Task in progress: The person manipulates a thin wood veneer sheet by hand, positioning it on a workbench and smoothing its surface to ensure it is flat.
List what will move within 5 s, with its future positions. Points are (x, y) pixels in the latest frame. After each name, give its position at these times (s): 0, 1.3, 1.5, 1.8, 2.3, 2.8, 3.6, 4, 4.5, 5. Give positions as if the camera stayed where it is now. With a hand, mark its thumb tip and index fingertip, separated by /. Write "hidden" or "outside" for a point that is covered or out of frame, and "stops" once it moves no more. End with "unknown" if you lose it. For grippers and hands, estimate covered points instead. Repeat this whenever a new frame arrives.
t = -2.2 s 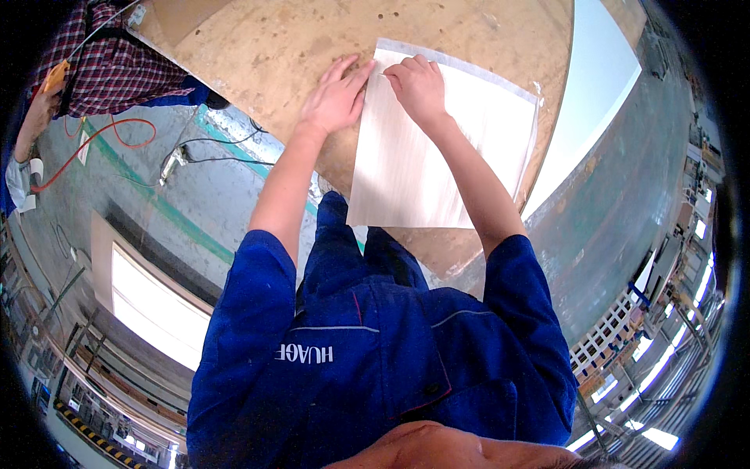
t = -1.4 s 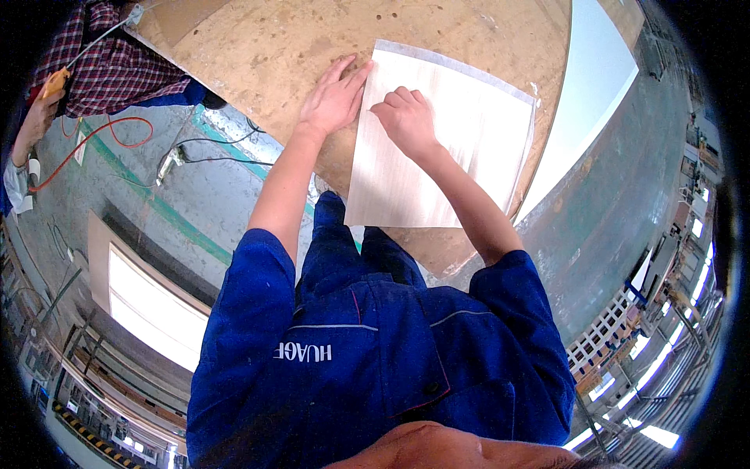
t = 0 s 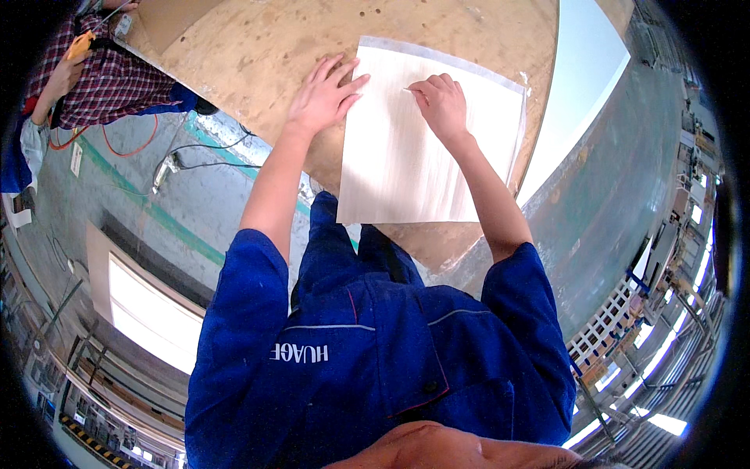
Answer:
thin pale wood veneer sheet: (424, 136) (425, 134) (428, 137) (429, 138) (431, 141) (426, 136) (561, 310) (426, 369) (389, 399) (330, 312)
small metal scraper blade: (408, 89) (431, 126) (426, 134) (429, 134) (435, 143) (493, 206) (439, 257) stops
left hand: (357, 94)/(368, 76) (355, 93)/(367, 76) (354, 93)/(367, 76) (355, 92)/(367, 75) (355, 92)/(368, 76) (328, 199)/(327, 208) (472, 338)/(488, 329) (412, 417)/(419, 411) (378, 396)/(378, 397) (325, 384)/(334, 383)
right hand: (415, 93)/(414, 91) (436, 128)/(436, 127) (432, 141)/(431, 138) (436, 139)/(433, 137) (441, 145)/(441, 143) (492, 194)/(492, 191) (435, 241)/(447, 233) (430, 363)/(444, 366) (437, 350)/(466, 354) (349, 320)/(353, 298)

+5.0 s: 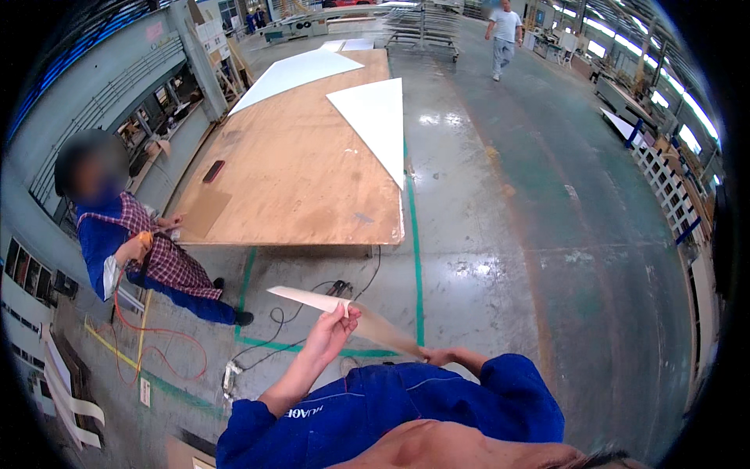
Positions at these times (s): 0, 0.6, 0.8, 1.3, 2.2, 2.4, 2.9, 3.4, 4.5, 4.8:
thin pale wood veneer sheet: (357, 318) (350, 303) (373, 339) (409, 331) (543, 287) (541, 288) (410, 320) (332, 257) (295, 133) (312, 171)
left hand: (338, 303)/(350, 306) (288, 323)/(295, 325) (323, 353)/(327, 357) (340, 344)/(343, 351) (468, 245)/(471, 235) (473, 240)/(470, 240) (362, 300)/(362, 299) (262, 272)/(253, 274) (234, 149)/(233, 146) (250, 196)/(250, 193)
right hand: (420, 368)/(411, 352) (433, 298)/(432, 298) (440, 335)/(443, 336) (460, 322)/(457, 324) (641, 278)/(640, 274) (629, 279)/(627, 280) (475, 303)/(472, 305) (394, 232)/(392, 236) (360, 119)/(356, 115) (374, 175)/(367, 170)

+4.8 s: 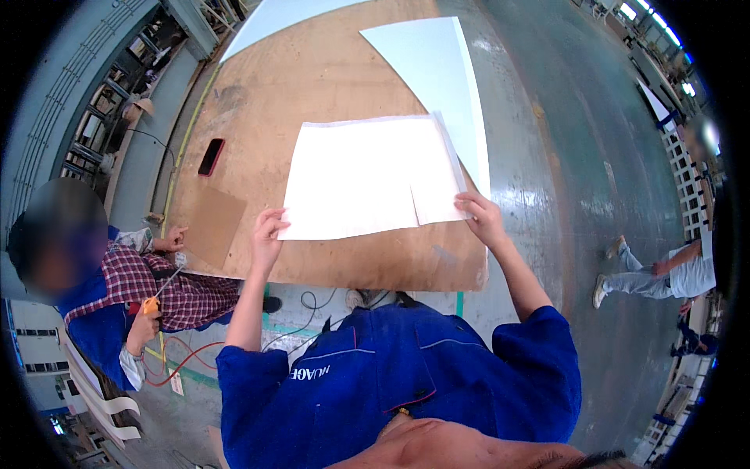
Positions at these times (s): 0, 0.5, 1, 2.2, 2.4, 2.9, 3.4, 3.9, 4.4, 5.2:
thin pale wood veneer sheet: (369, 176) (379, 225) (372, 226) (379, 230) (382, 229) stops
small metal scraper blade: (444, 254) (447, 254) (450, 253) (461, 254) (453, 255) (451, 273) (460, 282) (464, 291) (511, 326) (461, 288)
left hand: (287, 227)/(287, 226) (310, 277)/(312, 274) (304, 275)/(308, 273) (303, 275)/(307, 271) (305, 261)/(310, 257) (440, 276)/(445, 273) (455, 288)/(456, 289) (471, 282)/(469, 282) (487, 313)/(487, 313) (474, 276)/(472, 275)
right hand: (467, 211)/(461, 205) (453, 264)/(449, 256) (452, 259)/(458, 250) (460, 260)/(461, 261) (451, 262)/(450, 263) (447, 281)/(450, 279) (456, 296)/(458, 295) (458, 300)/(458, 301) (500, 328)/(498, 331) (455, 298)/(457, 299)

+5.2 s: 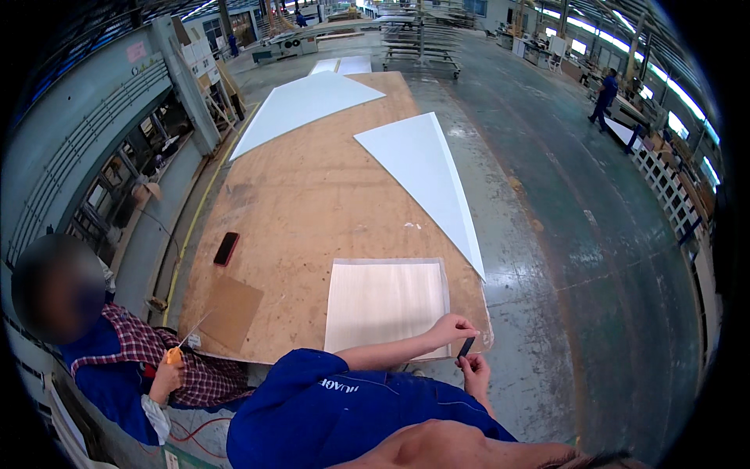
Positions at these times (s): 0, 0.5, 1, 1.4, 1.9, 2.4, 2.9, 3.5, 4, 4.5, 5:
small metal scraper blade: (465, 347) (461, 347) (463, 340) (463, 351) (480, 355) (431, 334) (365, 327) (359, 327) (357, 333) (358, 314) (358, 312)
left hand: (475, 333)/(473, 334) (469, 334)/(467, 338) (460, 342)/(461, 343) (459, 356)/(458, 355) (359, 334)/(361, 326) (325, 334)/(318, 317) (333, 340)/(335, 321) (331, 341)/(334, 324) unknown
right hand: (461, 359)/(463, 360) (456, 357)/(457, 359) (462, 352)/(460, 353) (471, 349)/(469, 350) (485, 348)/(485, 347) (426, 335)/(427, 333) (370, 329)/(368, 327) (363, 329)/(363, 327) (361, 332)/(362, 330) (362, 316)/(362, 314) (363, 314)/(363, 312)

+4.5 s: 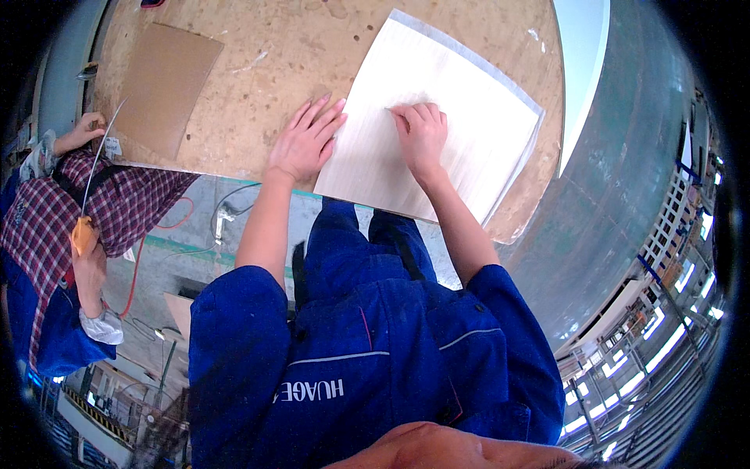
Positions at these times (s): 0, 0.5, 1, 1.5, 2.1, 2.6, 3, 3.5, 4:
small metal scraper blade: (390, 110) (392, 108) (389, 115) (386, 109) (377, 111) (377, 123) (414, 77) stops
right hand: (396, 115)/(397, 113) (400, 114)/(400, 112) (395, 119)/(396, 117) (392, 115)/(392, 113) (382, 117)/(384, 116) (384, 128)/(385, 125) (424, 83)/(423, 80) stops

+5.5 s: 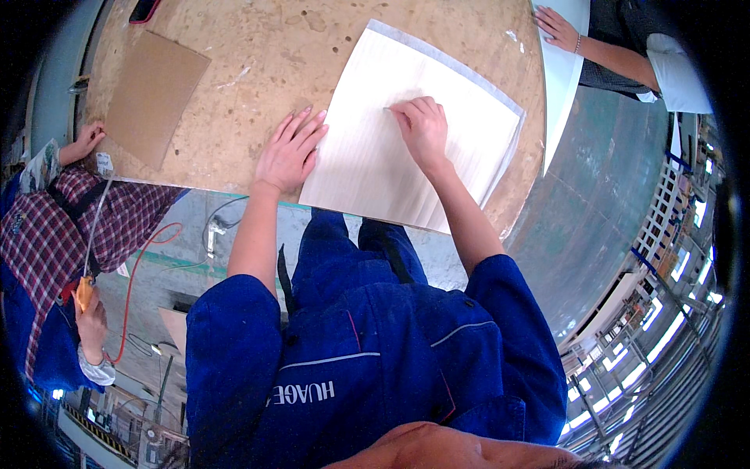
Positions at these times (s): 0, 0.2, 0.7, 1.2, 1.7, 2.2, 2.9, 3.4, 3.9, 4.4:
small metal scraper blade: (389, 109) (389, 109) (393, 109) (395, 58) (395, 57) (402, 52) (374, 59) (353, 167) (324, 196) (323, 194)
right hand: (397, 113)/(397, 112) (396, 114)/(396, 112) (397, 114)/(398, 112) (404, 61)/(402, 58) (406, 61)/(404, 57) (407, 57)/(406, 53) (384, 60)/(383, 58) (359, 173)/(359, 168) (331, 199)/(331, 195) (330, 199)/(332, 196)

